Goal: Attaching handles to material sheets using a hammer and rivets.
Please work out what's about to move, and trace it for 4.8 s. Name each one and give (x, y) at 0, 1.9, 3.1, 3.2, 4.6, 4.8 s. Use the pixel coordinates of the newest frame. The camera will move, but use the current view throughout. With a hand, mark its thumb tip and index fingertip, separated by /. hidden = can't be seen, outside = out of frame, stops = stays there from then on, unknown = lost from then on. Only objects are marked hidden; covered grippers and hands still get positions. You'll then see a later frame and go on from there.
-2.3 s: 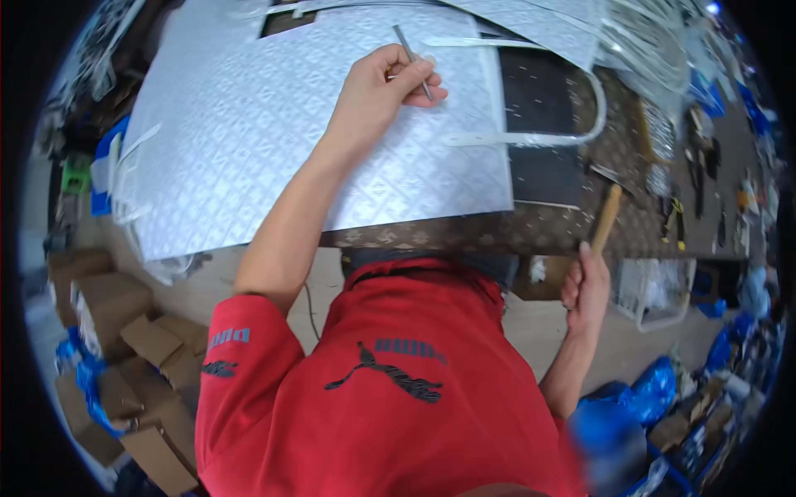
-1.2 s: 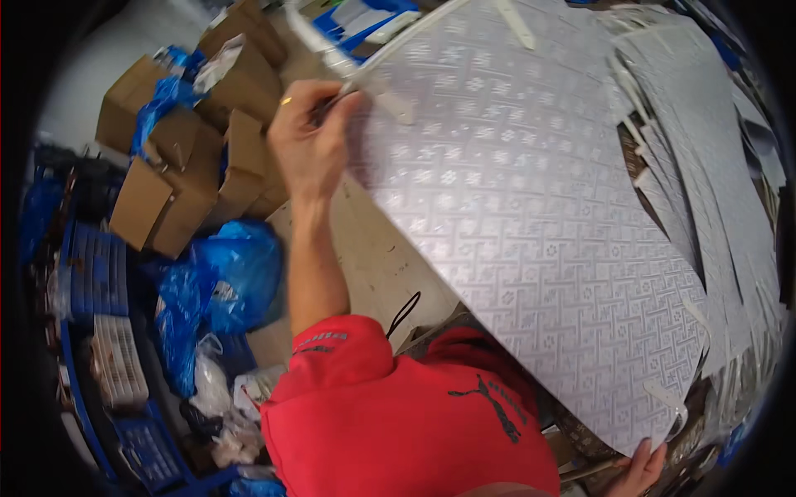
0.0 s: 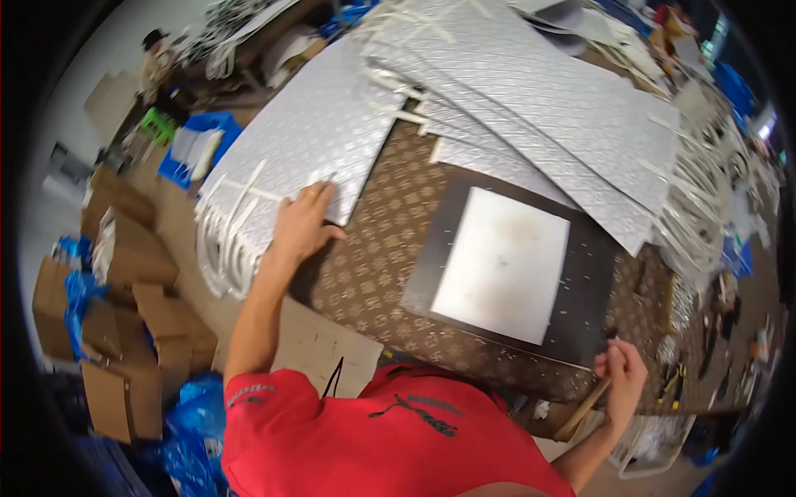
wooden-handled hammer: (590, 400) (590, 400) (590, 400) (590, 400) (593, 287) (682, 325)
thin metal punch: hidden hidden (525, 191) (527, 193) (539, 216) (543, 222)
silver patterned sheet with handles: (311, 137) (228, 385) (412, 254) (413, 254) (401, 250) (401, 250)
right hand: (615, 347)/(612, 342) (433, 289)/(427, 258) (568, 416)/(564, 410) (576, 417)/(573, 411) (585, 352)/(591, 352) (631, 332)/(632, 335)

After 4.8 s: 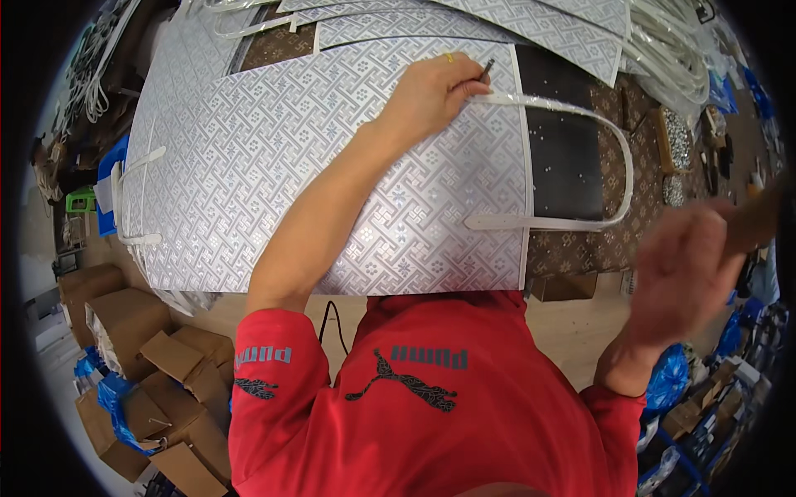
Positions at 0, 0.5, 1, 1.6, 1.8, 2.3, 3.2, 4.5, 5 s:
wooden-handled hammer: (754, 221) (638, 150) (638, 159) (589, 112) (645, 155) (569, 184) (600, 203) (634, 241) (627, 237)
thin metal punch: (485, 72) (486, 46) (499, 62) (507, 78) (469, 28) (448, 111) (480, 146) (509, 134) (512, 144)
silver patterned sheet with handles: (330, 174) (330, 174) (330, 174) (330, 174) (330, 174) (324, 160) (319, 151) stops
left hand: (485, 88)/(481, 80) (484, 57)/(484, 59) (503, 78)/(500, 80) (507, 87)/(499, 83) (493, 69)/(478, 78) (465, 133)/(464, 127) (482, 165)/(484, 160) (512, 157)/(505, 157) (513, 164)/(511, 161)
right hand: (654, 197)/(653, 199) (606, 226)/(607, 237) (610, 228)/(605, 235) (615, 181)/(618, 190) (596, 224)/(604, 232) (526, 244)/(536, 246) (575, 265)/(564, 274) (605, 292)/(592, 303) (597, 293)/(585, 300)

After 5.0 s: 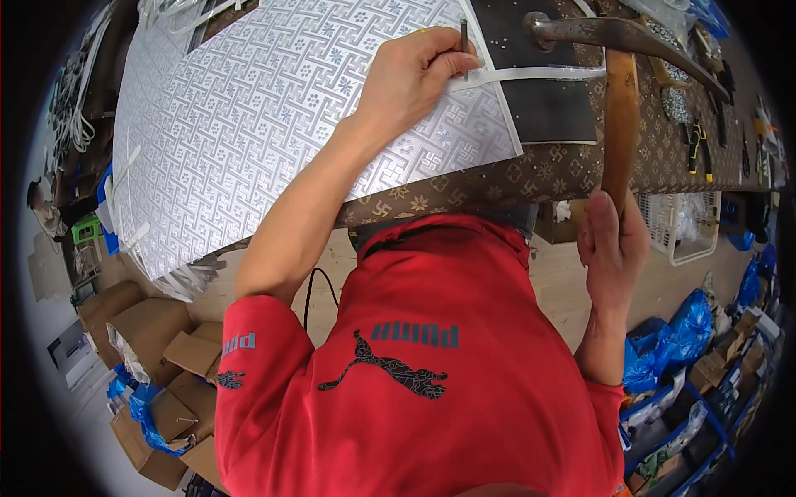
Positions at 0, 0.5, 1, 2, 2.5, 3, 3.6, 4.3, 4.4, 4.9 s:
wooden-handled hammer: (622, 114) (641, 101) (638, 163) (619, 156) (619, 156) (619, 156) (619, 156) (619, 156) (618, 155) (683, 167)
thin metal punch: (464, 41) hidden hidden hidden hidden hidden hidden outside outside outside
silver patterned sheet with handles: (298, 112) (298, 112) (298, 112) hidden hidden (174, 95) (282, 113) stops
left hand: (470, 59)/(468, 60) (482, 78)/(478, 69) (340, 37)/(343, 33) unknown
right hand: (602, 191)/(590, 205) (650, 200)/(631, 205) (624, 193)/(610, 212) (663, 87)/(672, 90) unknown

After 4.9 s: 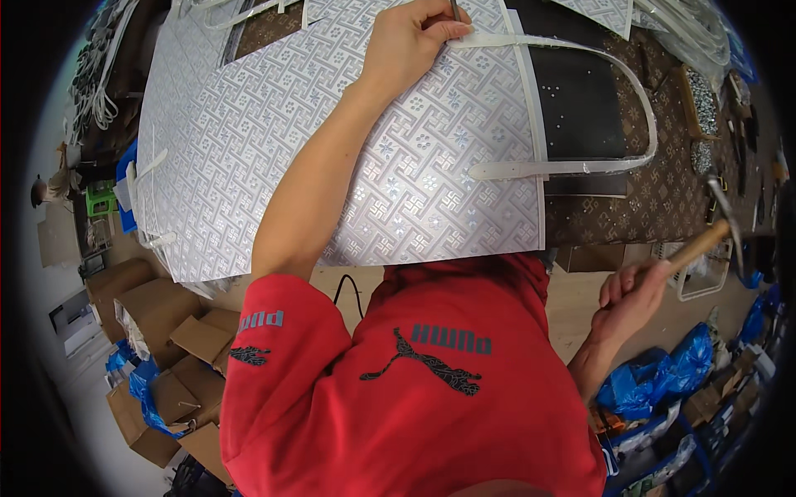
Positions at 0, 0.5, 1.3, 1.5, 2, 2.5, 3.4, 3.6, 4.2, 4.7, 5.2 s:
wooden-handled hammer: (696, 246) (644, 70) (659, 105) (662, 113) (694, 78) (678, 83) (617, 162) (617, 165) (615, 159) (595, 157) (693, 189)
thin metal punch: (455, 12) (466, 16) outside outside (493, 7) outside (482, 94) (486, 95) (491, 98) (500, 107) (511, 79)
left hand: (466, 28)/(467, 24) (468, 35)/(465, 25) (488, 16)/(483, 16) (489, 19)/(486, 21) (498, 27)/(492, 24) (484, 12)/(482, 10) (487, 120)/(486, 118) (491, 121)/(489, 117) (495, 123)/(491, 114) (497, 126)/(486, 119) (512, 103)/(502, 101)
right hand: (662, 257)/(644, 268) (638, 166)/(626, 164) unknown

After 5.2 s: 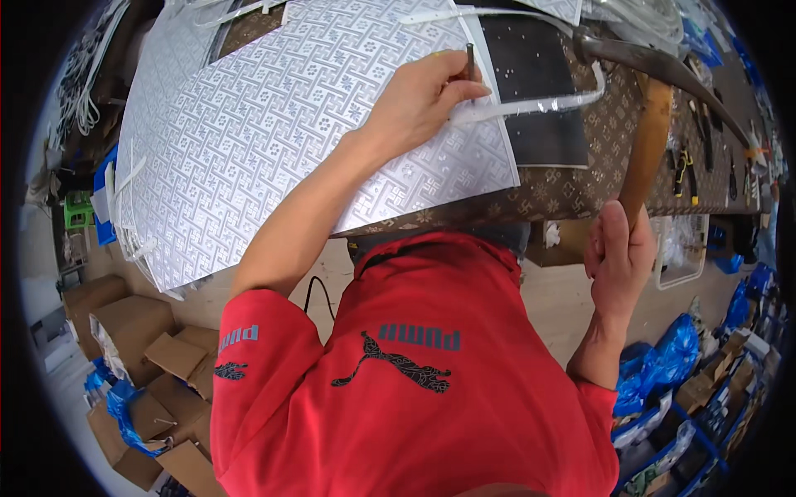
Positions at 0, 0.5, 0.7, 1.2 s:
wooden-handled hammer: (648, 139) (624, 140) (622, 131) (623, 141)
thin metal punch: (470, 66) (475, 78) (480, 79) (485, 87)
left hand: (471, 87)/(463, 87) (475, 97)/(474, 96) (479, 100)/(477, 96) (479, 92)/(468, 87)
right hand: (618, 199)/(604, 208) (597, 201)/(587, 212) (599, 199)/(593, 210) (603, 204)/(600, 225)

